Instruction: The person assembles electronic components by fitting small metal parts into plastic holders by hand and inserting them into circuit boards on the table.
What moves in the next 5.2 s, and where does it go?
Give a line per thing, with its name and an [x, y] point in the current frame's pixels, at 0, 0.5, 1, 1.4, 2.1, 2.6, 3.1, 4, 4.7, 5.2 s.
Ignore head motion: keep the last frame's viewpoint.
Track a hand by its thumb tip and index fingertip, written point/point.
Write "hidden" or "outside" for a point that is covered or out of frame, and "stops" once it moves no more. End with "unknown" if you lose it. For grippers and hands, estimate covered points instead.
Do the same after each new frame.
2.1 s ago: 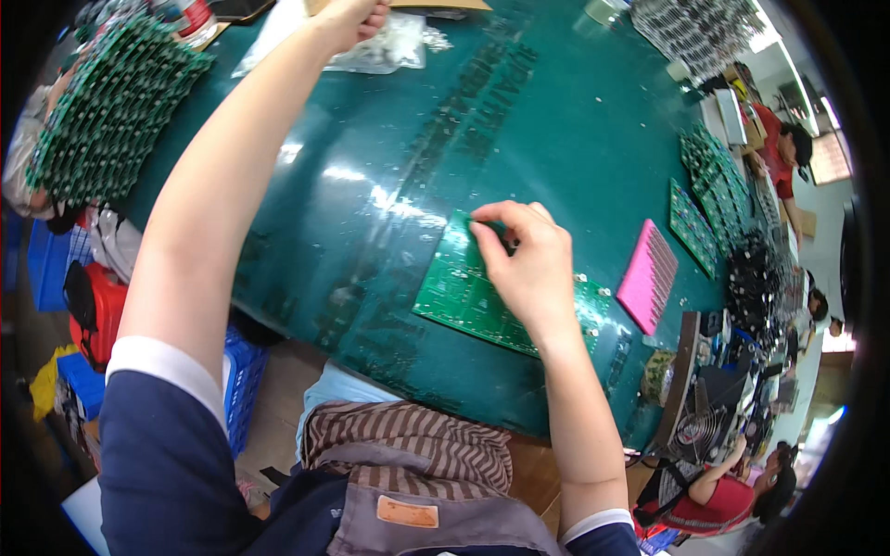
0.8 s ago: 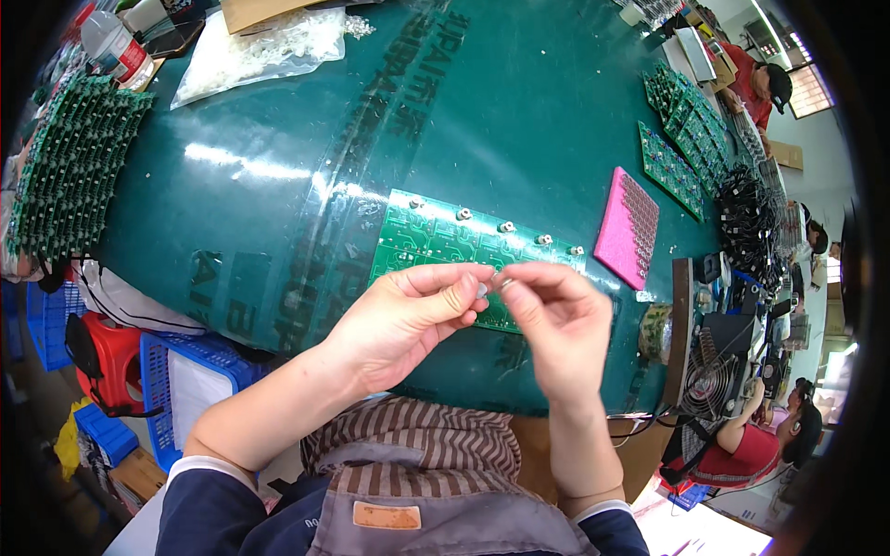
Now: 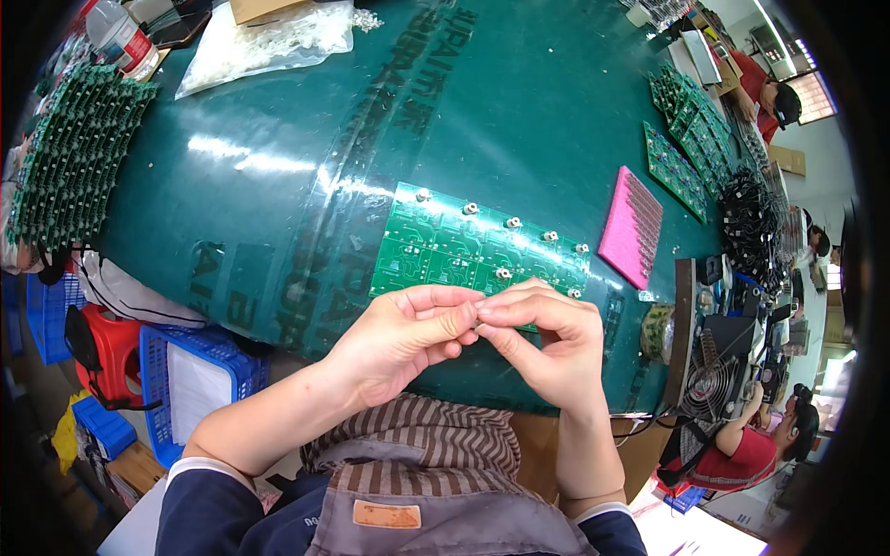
handful of white plastic holders: [458, 328] [442, 352] [418, 338] [403, 368] [454, 345] [420, 331] [410, 334] [401, 334] [393, 348] hidden
small metal part: [477, 320] [464, 256] [463, 256] [459, 259] [505, 85] stops
small metal part: hidden hidden hidden hidden hidden [514, 295] [468, 334] [466, 338] [413, 246] [409, 248]
left hand: [467, 308]/[479, 301] [439, 329]/[461, 326] [436, 329]/[461, 327] [418, 306]/[446, 332] [443, 339]/[462, 335] [450, 326]/[463, 317] [447, 324]/[460, 315] [450, 331]/[453, 311] [453, 347]/[460, 354] [450, 348]/[456, 334]
right hand: [489, 324]/[489, 311] [477, 255]/[476, 245] [476, 256]/[476, 248] [473, 268]/[477, 262] [634, 201]/[640, 202] [522, 299]/[533, 288] [479, 341]/[488, 329] [478, 339]/[484, 324] [436, 242]/[435, 234] [434, 249]/[437, 244]

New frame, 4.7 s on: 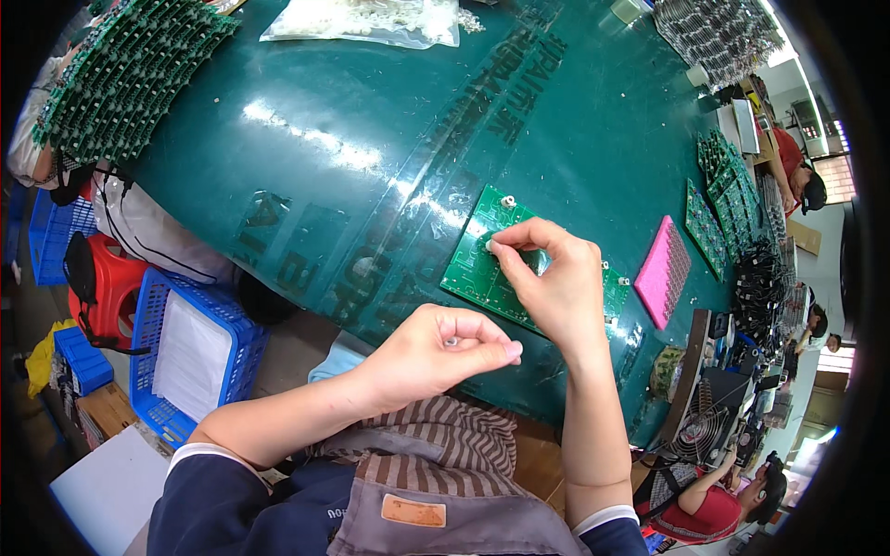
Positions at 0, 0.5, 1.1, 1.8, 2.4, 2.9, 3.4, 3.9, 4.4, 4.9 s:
green circuit board panel: [526, 270] [526, 270] [539, 268] [594, 139] stops
green circuit board panel: [705, 228] [705, 228] [703, 219] [743, 215] [535, 343] [539, 309] stops
handful of white plastic holders: [451, 341] hidden hidden hidden [500, 173] [512, 367] [516, 340] [529, 314] [529, 334] hidden
small metal part: [491, 246] [487, 248] [560, 98] stops
small metal part: hidden hidden hidden hidden hidden hidden hidden [606, 328] [590, 344] [624, 321]
left hand: [512, 348]/[513, 356] [498, 350]/[508, 338] [504, 316]/[526, 293] [574, 159]/[578, 142] [524, 134]/[530, 143] [527, 315]/[543, 327] [551, 337]/[556, 340] [568, 324]/[569, 313] [565, 349]/[560, 332] [549, 377]/[559, 375]
right hand: [508, 248]/[508, 240] [504, 254]/[510, 250] [692, 227]/[707, 210] [766, 232]/[770, 206] [508, 280]/[504, 252] [663, 227]/[669, 230] [674, 241]/[675, 242] [585, 337]/[593, 323] [570, 355]/[577, 348] [620, 326]/[621, 316]

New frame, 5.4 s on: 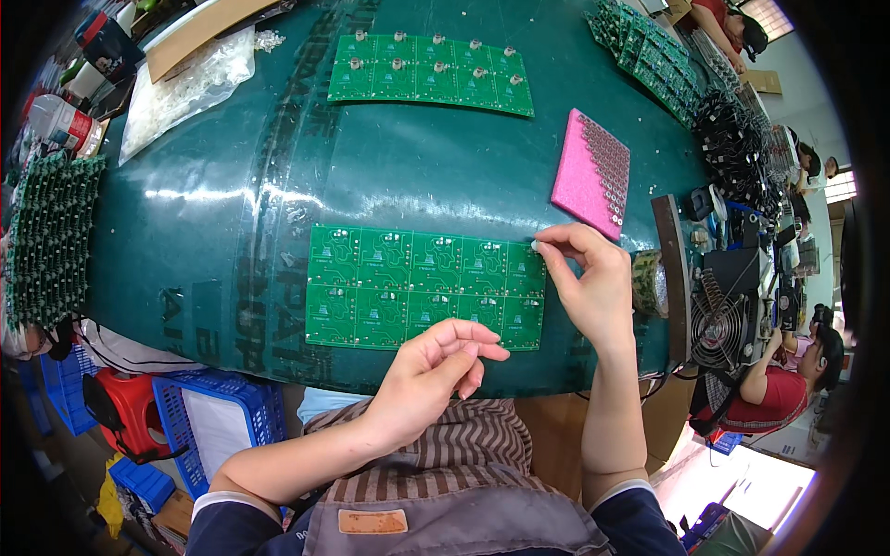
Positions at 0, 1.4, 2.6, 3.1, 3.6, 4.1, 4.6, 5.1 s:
handful of white plastic holders: hidden hidden [443, 363] [430, 345] [422, 348] hidden hidden hidden
small metal part: hidden hidden hidden [488, 327] [478, 334] [497, 238] stops
left hand: [476, 344]/[493, 339] [464, 330]/[483, 349] [484, 352]/[496, 341] [468, 327]/[476, 321] [460, 332]/[464, 314] [453, 329]/[467, 304] [452, 337]/[467, 305] [451, 344]/[465, 309]
right hand: [549, 247]/[549, 238] [549, 252]/[552, 247] [614, 195]/[620, 192] [502, 335]/[508, 325] [485, 333]/[489, 322] [506, 236]/[510, 232] stops

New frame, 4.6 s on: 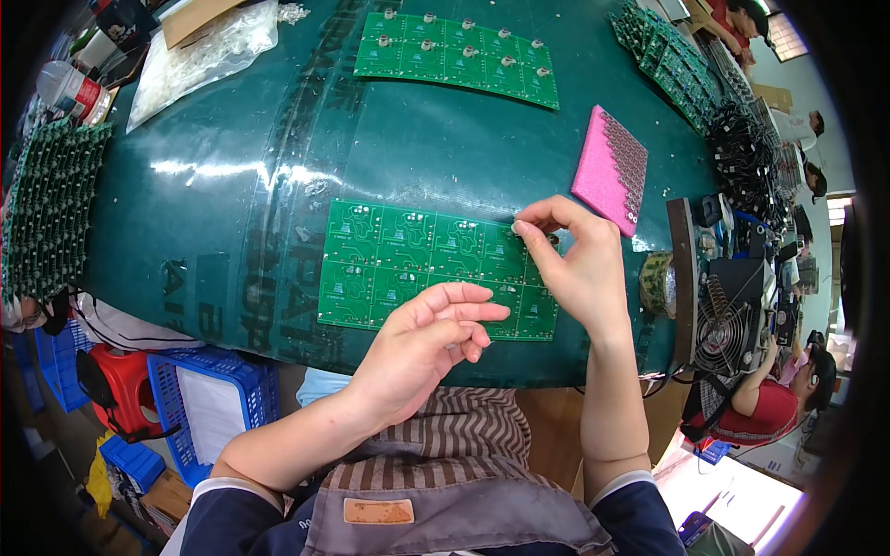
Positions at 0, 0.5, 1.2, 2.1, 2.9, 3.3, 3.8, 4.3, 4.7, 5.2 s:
handful of white plastic holders: hidden hidden hidden [443, 292] hidden hidden hidden hidden hidden [405, 306]
small metal part: hidden hidden hidden hidden hidden [465, 303] [451, 294] [473, 220] stops
left hand: [470, 323]/[486, 291] [468, 330]/[484, 295] [422, 289]/[452, 319] [436, 291]/[445, 275] [446, 303]/[456, 290] [449, 307]/[463, 292] [442, 303]/[446, 289] [434, 303]/[455, 289] [436, 307]/[451, 285] [430, 296]/[449, 282]
right hand: [529, 226]/[531, 221] [526, 230]/[529, 225] [613, 183]/[622, 180] [557, 237]/[559, 224] [490, 314]/[486, 299] [483, 312]/[480, 299] [471, 301]/[467, 287] [491, 220]/[486, 211] stops

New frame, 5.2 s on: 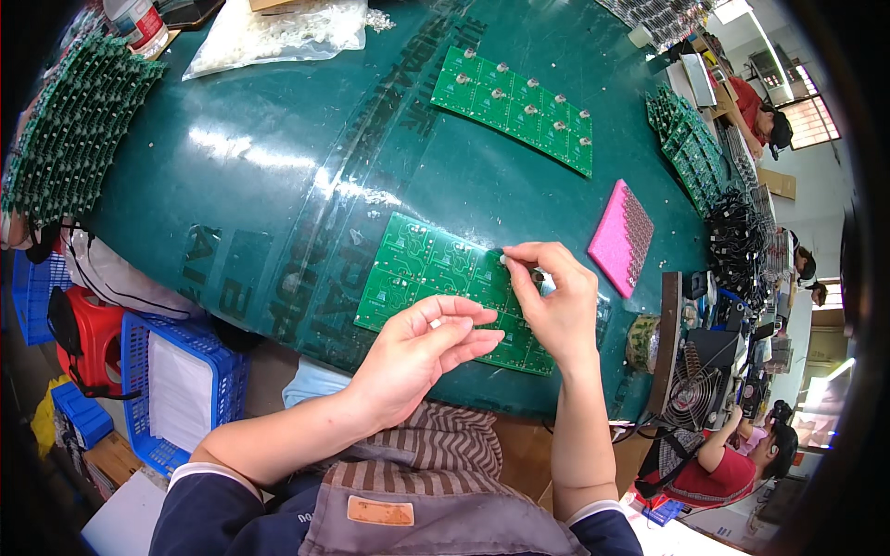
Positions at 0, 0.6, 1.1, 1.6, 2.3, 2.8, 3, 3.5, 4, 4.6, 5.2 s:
handful of white plastic holders: [437, 322] [430, 324] [439, 332] [448, 340] [454, 357] hidden hidden hidden hidden hidden hidden
small metal part: hidden hidden hidden hidden [519, 359] [558, 328] stops
left hand: [463, 318]/[479, 309] [458, 314]/[475, 309] [484, 335]/[501, 330] [491, 334]/[502, 323] [504, 359]/[509, 334] [479, 372]/[496, 352] [477, 362]/[495, 348] [479, 351]/[492, 363] [478, 350]/[489, 360] [487, 369]/[496, 367] [507, 366]/[512, 358]
right hand: [518, 264]/[518, 255] [563, 261]/[569, 254] [630, 236]/[635, 238] [630, 251]/[630, 251] [518, 365]/[527, 358] [566, 330]/[571, 327] [567, 331]/[572, 327] [566, 331]/[572, 327] [562, 335]/[567, 330] [619, 285]/[630, 283] [627, 280]/[633, 281]

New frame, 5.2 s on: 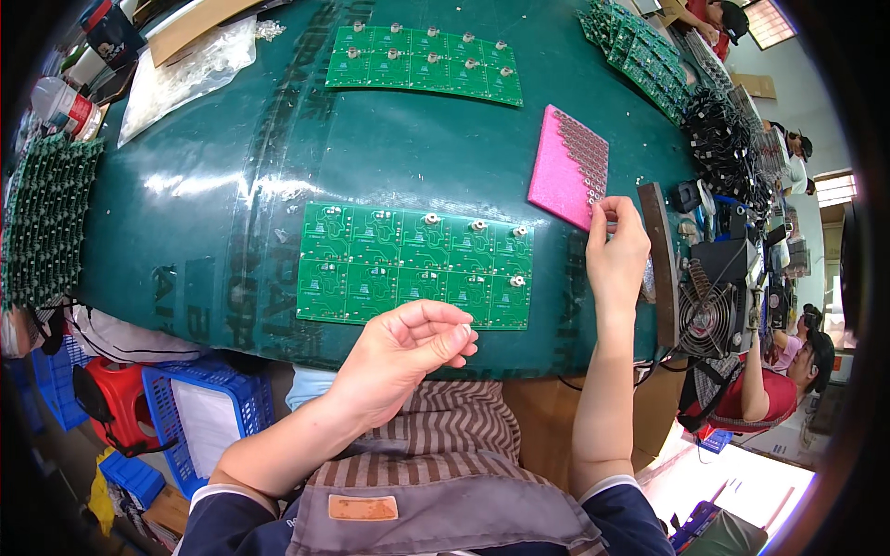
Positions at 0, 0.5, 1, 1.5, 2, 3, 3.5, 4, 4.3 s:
small metal part: hidden [561, 237] [484, 331] [490, 352] [508, 319] [479, 271] [482, 272] [479, 272] [476, 278]
left hand: [458, 330]/[468, 321] [458, 328]/[461, 311] [461, 342]/[463, 319] [445, 334]/[454, 288] [231, 60]/[201, 71] [228, 61]/[215, 70] [232, 44]/[220, 63] [161, 39]/[172, 39] [172, 24]/[173, 30]
right hand: [598, 207]/[606, 206] [568, 254]/[576, 244] [488, 341]/[495, 325] [493, 356]/[505, 349] [518, 325]/[524, 312] [493, 274]/[491, 265] [495, 277]/[493, 269] [492, 278]/[495, 274] [491, 284]/[494, 280]

